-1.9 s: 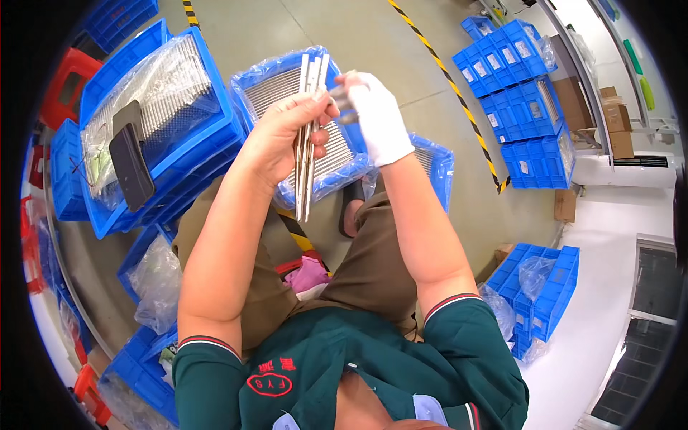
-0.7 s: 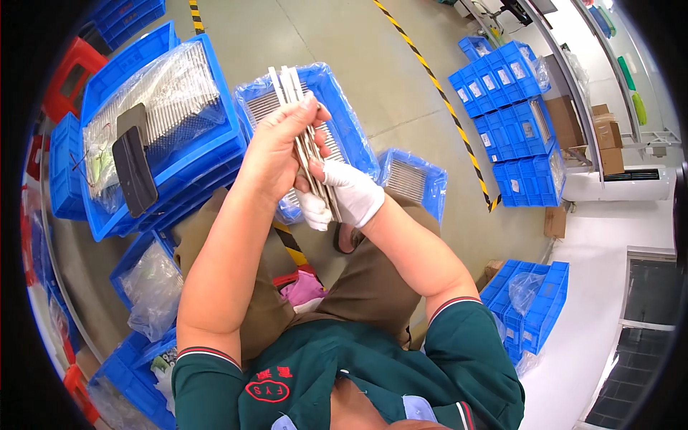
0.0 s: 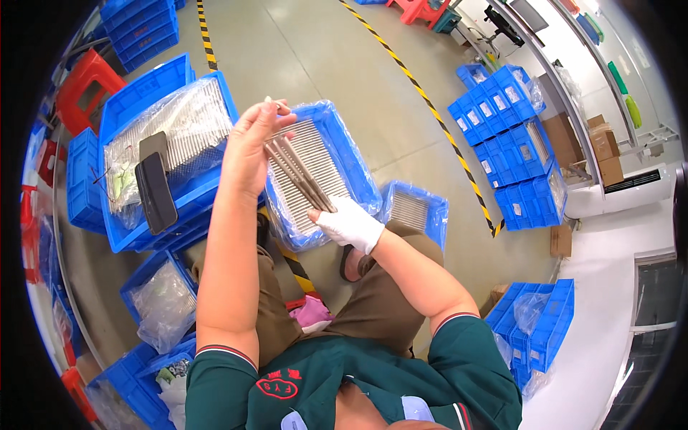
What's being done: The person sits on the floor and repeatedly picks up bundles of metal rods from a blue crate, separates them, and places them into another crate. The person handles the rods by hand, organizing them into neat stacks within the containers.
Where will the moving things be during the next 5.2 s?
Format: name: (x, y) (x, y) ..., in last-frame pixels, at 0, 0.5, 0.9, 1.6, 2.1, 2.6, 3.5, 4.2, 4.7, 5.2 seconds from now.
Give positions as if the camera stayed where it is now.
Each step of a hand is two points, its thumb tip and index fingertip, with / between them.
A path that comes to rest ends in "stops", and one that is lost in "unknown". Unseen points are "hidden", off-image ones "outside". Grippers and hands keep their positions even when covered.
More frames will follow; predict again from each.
bundle of metal rods: (300, 176) (307, 196) (311, 199) (344, 173) (355, 196) (323, 216) (311, 218) hidden hidden hidden
left hand: (268, 102)/(282, 110) (318, 163)/(316, 162) (324, 173)/(324, 171) (397, 242)/(386, 230) (404, 288)/(392, 275) (401, 289)/(389, 275) (393, 279)/(382, 268) (390, 280)/(381, 271) (357, 276)/(349, 268) (336, 254)/(327, 245)
right hand: (312, 213)/(317, 221) (317, 221)/(322, 218) (324, 222)/(326, 220) (348, 196)/(354, 199) (362, 209)/(378, 209) (342, 207)/(354, 210) (325, 217)/(328, 209) (342, 170)/(344, 164) (423, 238)/(426, 238) (423, 275)/(422, 272)

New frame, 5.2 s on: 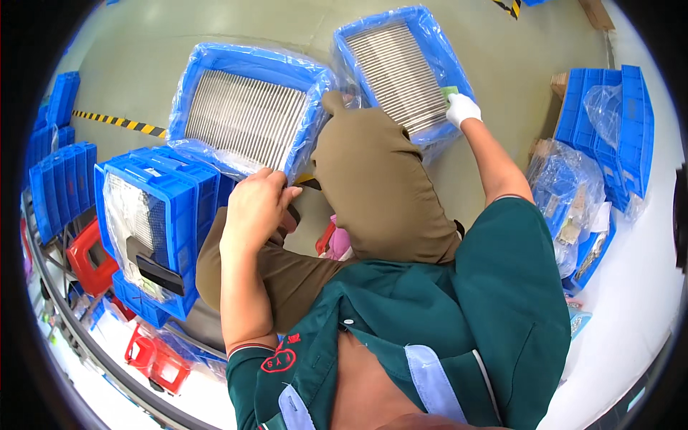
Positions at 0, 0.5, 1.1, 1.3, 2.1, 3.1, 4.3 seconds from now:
bundle of metal rods: hidden hidden (406, 108) (407, 108) (418, 93) (151, 148) (140, 103)
left hand: (295, 192)/(278, 191) (301, 185)/(285, 186) (300, 177)/(284, 178) (299, 178)/(283, 180) (219, 157)/(216, 158) (114, 201)/(123, 187) (189, 167)/(216, 169)
right hand: (453, 106)/(451, 103) (435, 102)/(428, 95) (429, 104)/(427, 107) (432, 107)/(430, 110) (422, 107)/(428, 121) (186, 153)/(197, 144) (153, 122)/(166, 118)

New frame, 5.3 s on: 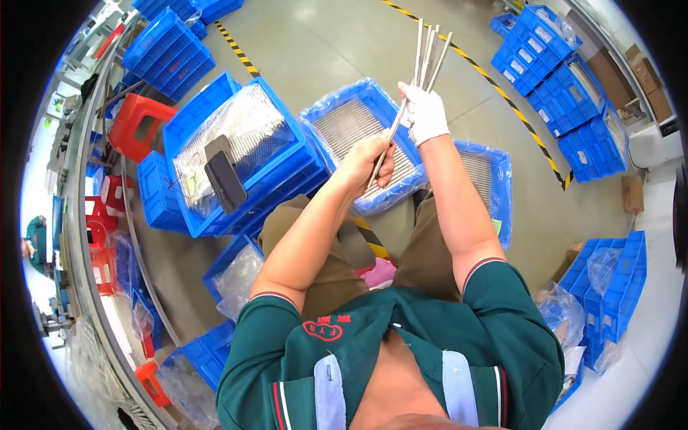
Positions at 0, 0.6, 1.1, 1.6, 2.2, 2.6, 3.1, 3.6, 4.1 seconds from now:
bundle of metal rods: (419, 86) (387, 87) (362, 98) (358, 105) (373, 102) (397, 86) (455, 78) (377, 101) (364, 105)
left hand: (387, 135)/(391, 154) (382, 133)/(394, 147) (304, 95)/(317, 102) (313, 95)/(330, 99) (368, 114)/(377, 124) (387, 129)/(390, 142) (395, 148)/(394, 166) (381, 134)/(391, 149) (315, 99)/(328, 107)
right hand: (400, 83)/(406, 92) (374, 99)/(380, 107) (369, 121)/(370, 124) (369, 129)/(370, 130) (375, 117)/(377, 117) (388, 93)/(385, 102) (443, 72)/(440, 79) (370, 111)/(374, 118) (381, 117)/(381, 124)

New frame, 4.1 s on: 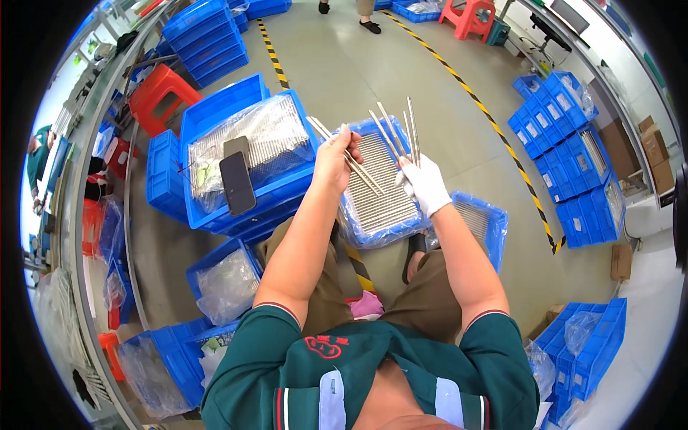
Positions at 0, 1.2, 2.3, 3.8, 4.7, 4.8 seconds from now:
bundle of metal rods: (389, 145) (389, 148) (396, 178) (385, 175) (391, 187) (392, 185)
left hand: (346, 128)/(356, 138) (384, 154)/(387, 167) (394, 168)/(403, 182) (393, 158)/(402, 163) (394, 166)/(400, 177) (395, 163)/(401, 176)
right hand: (402, 160)/(401, 167) (390, 158)/(394, 159) (397, 155)/(397, 161) (397, 163)/(395, 162) (421, 139)/(421, 148) (405, 142)/(404, 151)

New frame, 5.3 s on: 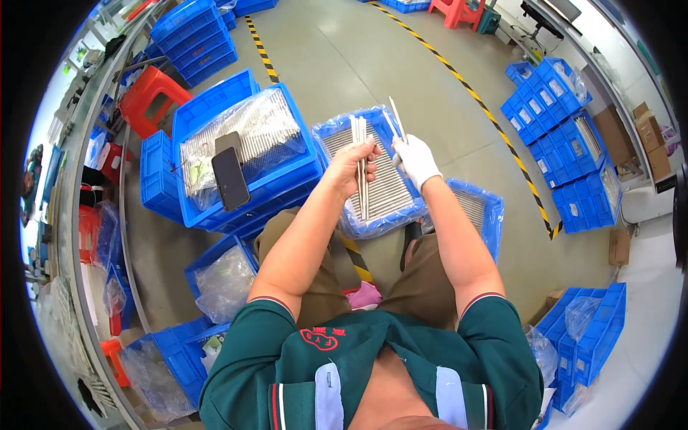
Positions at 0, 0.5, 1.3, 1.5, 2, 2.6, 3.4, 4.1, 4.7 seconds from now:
bundle of metal rods: (362, 167) (355, 160) (359, 162) (364, 163) (367, 164) (381, 190) (348, 158) (351, 158) (355, 164)
left hand: (369, 139)/(375, 151) (354, 127)/(364, 136) (363, 134)/(372, 140) (374, 139)/(382, 146) (380, 144)/(385, 155) (393, 171)/(397, 181) (343, 126)/(354, 134) (344, 125)/(358, 133) (355, 133)/(363, 140)
right hand: (395, 141)/(395, 150) (382, 156)/(379, 153) (386, 160)/(387, 167) (387, 159)/(387, 164) (383, 153)/(377, 160) (438, 116)/(438, 127) (394, 151)/(382, 144) (382, 162)/(372, 147) (382, 160)/(379, 140)

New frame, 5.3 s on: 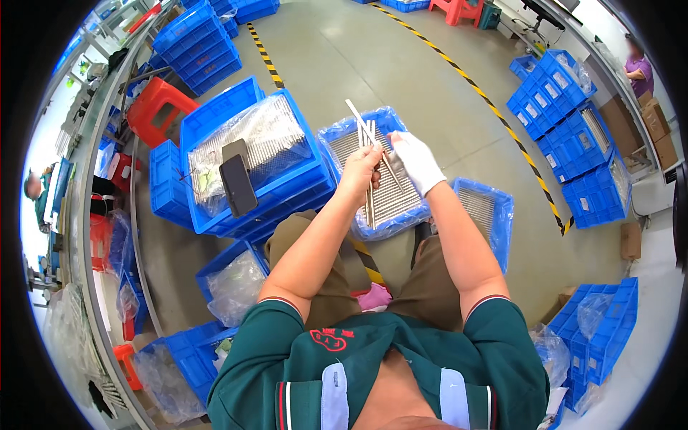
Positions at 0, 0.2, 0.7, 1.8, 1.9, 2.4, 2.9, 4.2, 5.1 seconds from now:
bundle of metal rods: (370, 169) (377, 188) (380, 180) (405, 145) (407, 164) (388, 197) (380, 198) hidden hidden
left hand: (379, 147)/(384, 157) (398, 169)/(397, 181) (385, 151)/(393, 161) (367, 131)/(372, 138) (353, 133)/(362, 140) (338, 141)/(351, 151) (342, 145)/(354, 157) (348, 147)/(359, 158) (388, 149)/(391, 164)
right hand: (393, 136)/(389, 141) (385, 139)/(392, 151) (403, 138)/(402, 153) (413, 168)/(422, 168) (421, 182)/(430, 175) (406, 204)/(406, 193) (389, 202)/(389, 188) (401, 175)/(408, 185) (477, 265)/(483, 265)

